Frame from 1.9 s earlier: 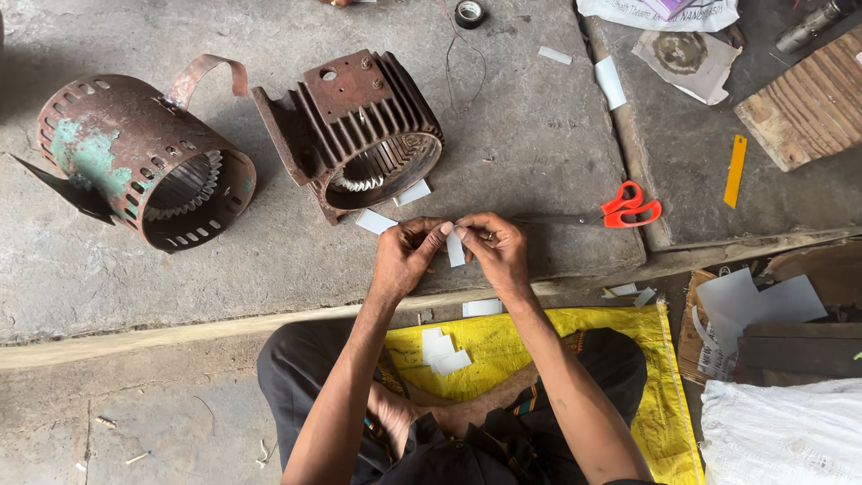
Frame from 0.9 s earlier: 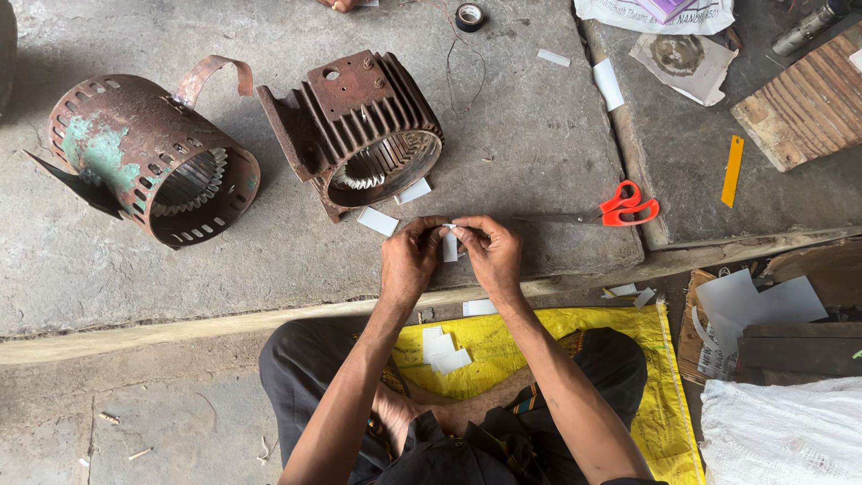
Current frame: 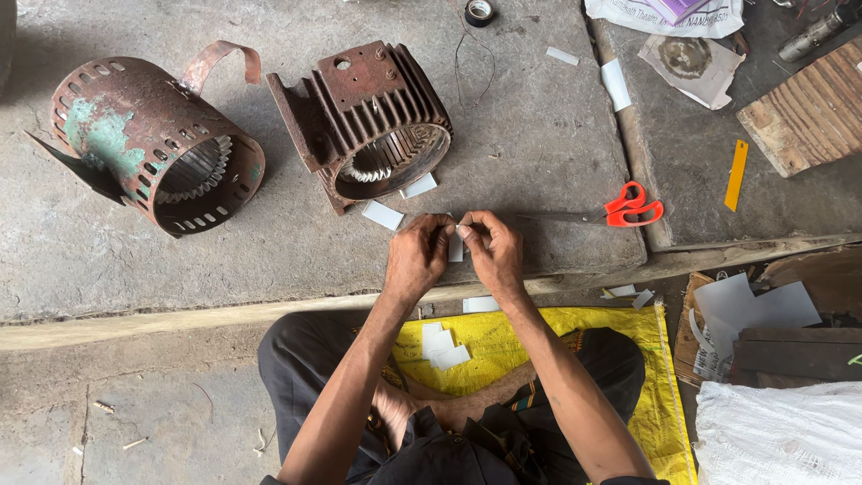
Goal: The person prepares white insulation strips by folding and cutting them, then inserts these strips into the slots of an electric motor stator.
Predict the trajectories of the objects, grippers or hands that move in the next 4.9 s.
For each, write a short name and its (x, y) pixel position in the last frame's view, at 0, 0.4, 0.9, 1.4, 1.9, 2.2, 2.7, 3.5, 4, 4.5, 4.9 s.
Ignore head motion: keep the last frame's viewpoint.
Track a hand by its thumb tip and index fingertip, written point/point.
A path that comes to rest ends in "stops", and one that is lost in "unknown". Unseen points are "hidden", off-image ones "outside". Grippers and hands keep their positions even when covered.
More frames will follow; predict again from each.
white insulation strip: (455, 244) (458, 244) (457, 237) (467, 233) (460, 239) (460, 240) (460, 241) (457, 239) (460, 239) (459, 242) (393, 220)
left hand: (450, 230)/(449, 225) (450, 228)/(449, 226) (440, 219)/(442, 220) (462, 245)/(455, 237) (452, 227)/(451, 221) (452, 231)/(451, 220) (450, 231)/(451, 220) (449, 227)/(447, 223) (449, 227)/(448, 220) (447, 228)/(448, 226) (377, 208)/(372, 189)
right hand: (460, 227)/(462, 224) (464, 224)/(465, 223) (466, 235)/(468, 219) (475, 221)/(479, 203) (465, 229)/(466, 222) (464, 229)/(463, 219) (462, 229)/(462, 220) (461, 225)/(462, 222) (464, 225)/(465, 219) (470, 220)/(464, 217) (451, 250)/(470, 226)

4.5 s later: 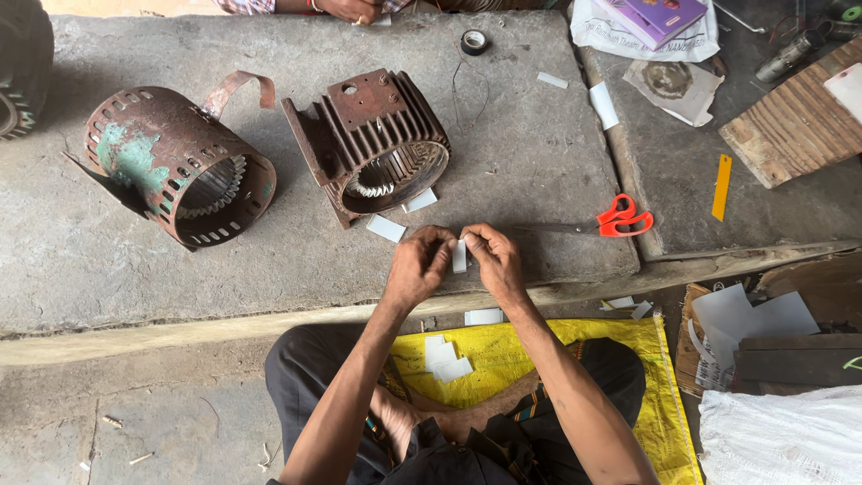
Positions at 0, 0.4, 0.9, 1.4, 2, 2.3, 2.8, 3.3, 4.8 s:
white insulation strip: (459, 256) (396, 235) (390, 240) stops
white insulation strip: hidden (456, 246) (454, 244) (449, 244) (449, 244) (460, 254) (450, 258) hidden (458, 271)
left hand: (447, 244)/(449, 242) (381, 225)/(376, 208) (433, 240)/(433, 225) (441, 240)/(441, 225) (436, 237)/(438, 226) (428, 237)/(429, 222) (435, 242)/(432, 227) (454, 256)/(454, 242) (449, 255)/(454, 246)
right hand: (469, 236)/(463, 234) (452, 264)/(469, 242) (464, 254)/(469, 242) (461, 268)/(465, 241) (462, 269)/(460, 244) (461, 261)/(471, 242) (458, 275)/(464, 247) (475, 286)/(473, 279) (466, 257)/(463, 251)

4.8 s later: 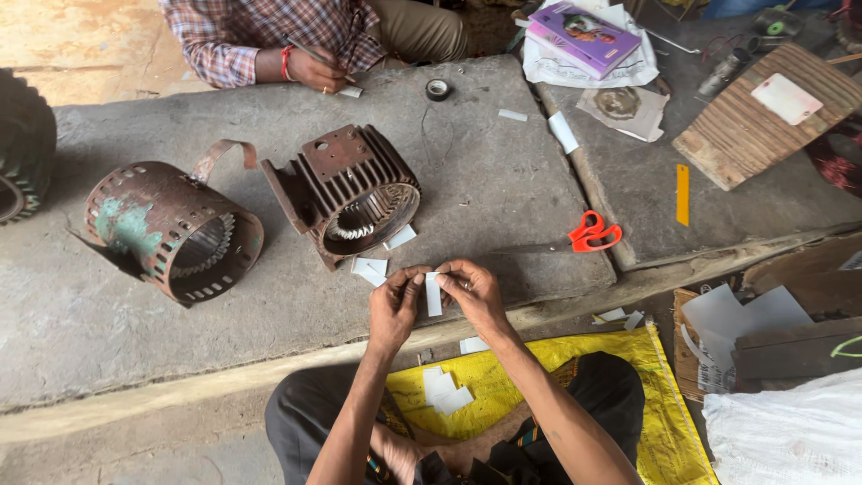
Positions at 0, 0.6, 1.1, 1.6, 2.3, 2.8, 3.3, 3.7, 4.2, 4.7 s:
white insulation strip: (432, 294) (433, 292) (435, 293) (433, 290) (431, 290) (432, 290) (432, 291) (440, 273) (438, 291) (437, 293)
right hand: (439, 279)/(437, 274) (437, 280)/(437, 275) (437, 281)/(437, 273) (435, 278)/(437, 269) (435, 277)/(436, 270) (436, 274)/(436, 270) (443, 269)/(436, 271) (446, 280)/(451, 258) (441, 285)/(438, 275) (440, 284)/(439, 278)

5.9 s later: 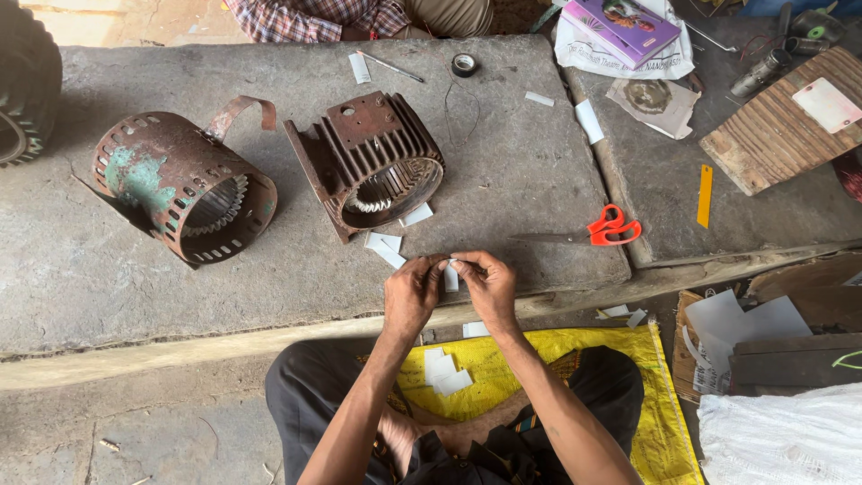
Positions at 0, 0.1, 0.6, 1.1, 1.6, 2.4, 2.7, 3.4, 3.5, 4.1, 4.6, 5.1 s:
white insulation strip: (451, 276) (451, 277) (452, 275) (450, 295) (450, 359) (450, 265) stops
orange-handled scissors: (589, 236) (589, 236) (589, 236) (589, 236) (589, 236) (592, 238) (572, 250) (538, 250) stops
left hand: (446, 264)/(443, 258) (445, 264)/(443, 259) (442, 266)/(442, 262) (441, 288)/(443, 284) (459, 355)/(460, 348) (481, 301)/(466, 267) (483, 304)/(464, 267) (494, 310)/(463, 268) (495, 311)/(463, 268) (496, 311)/(464, 268) (492, 312)/(464, 270) (496, 311)/(464, 275)
right hand: (454, 265)/(455, 256) (455, 264)/(455, 256) (457, 263)/(457, 258) (455, 284)/(454, 280) (498, 351)/(493, 350) (533, 249)/(538, 237) (511, 247)/(512, 231) (480, 263)/(484, 253) (478, 263)/(481, 252) (481, 258)/(479, 251) stops

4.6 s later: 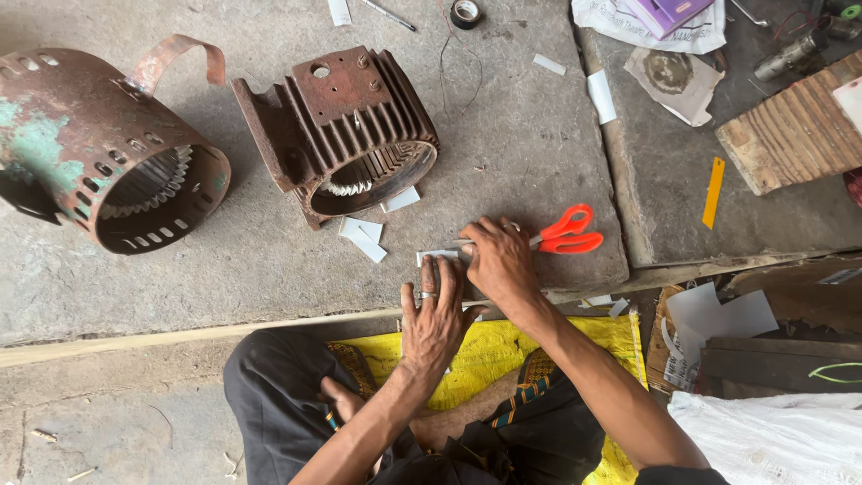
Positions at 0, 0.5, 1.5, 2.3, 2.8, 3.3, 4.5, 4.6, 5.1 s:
white insulation strip: (436, 256) (438, 257) (451, 262) stops
orange-handled scissors: (532, 242) (534, 250) (541, 257) (532, 263) (528, 262) (530, 263) (535, 259) (531, 258) (524, 266)
left hand: (480, 312)/(454, 265) (485, 313)/(453, 270) (435, 245)/(431, 240) (467, 259)/(430, 228) (462, 256)/(428, 225) stops
right hand: (473, 250)/(469, 242) (475, 248)/(470, 240) (492, 256)/(479, 247) (491, 275)/(471, 262) (490, 277)/(469, 264) (493, 277)/(471, 268) (495, 269)/(475, 264) (494, 264)/(471, 258) (487, 275)/(466, 264)

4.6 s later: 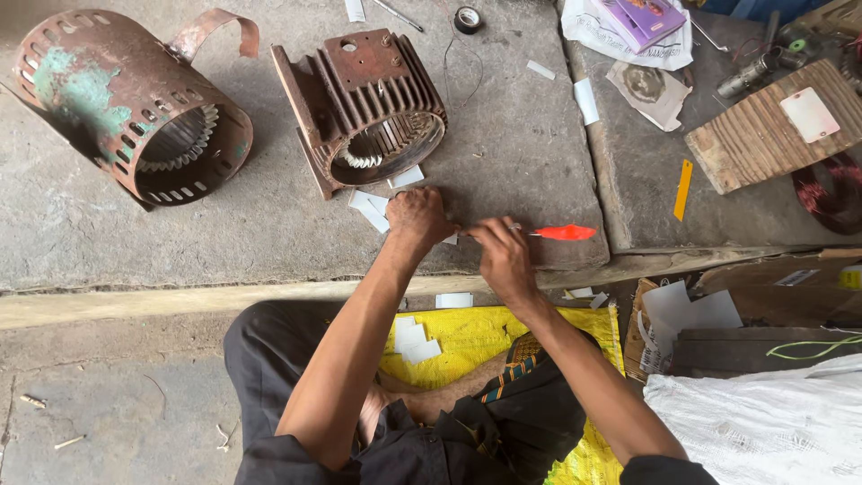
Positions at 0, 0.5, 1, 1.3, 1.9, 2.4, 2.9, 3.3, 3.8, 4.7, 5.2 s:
white insulation strip: (450, 238) (450, 239) (453, 233) (450, 238) (435, 232) (447, 244) (463, 259) (474, 265) (477, 282) (402, 367) (450, 254)
orange-handled scissors: (524, 232) (520, 237) (525, 231) (533, 236) (530, 236) (555, 238) (548, 235) stops
left hand: (461, 234)/(429, 205) (460, 229)/(432, 202) (460, 228)/(431, 205) (452, 216)/(428, 204) (459, 281)/(447, 239) (446, 259)/(426, 234) (461, 243)/(454, 236) (475, 254)/(478, 244) (477, 273)/(475, 271) (406, 351)/(396, 342) (450, 242)/(443, 242)
right hand: (489, 239)/(468, 232) (483, 246)/(464, 235) (482, 238)/(469, 233) (483, 236)/(476, 229) (474, 234)/(467, 228) (511, 211)/(506, 202) (509, 222)/(506, 209) (517, 214)/(521, 190) (483, 280)/(482, 269) (430, 337)/(428, 302) (469, 260)/(468, 255)

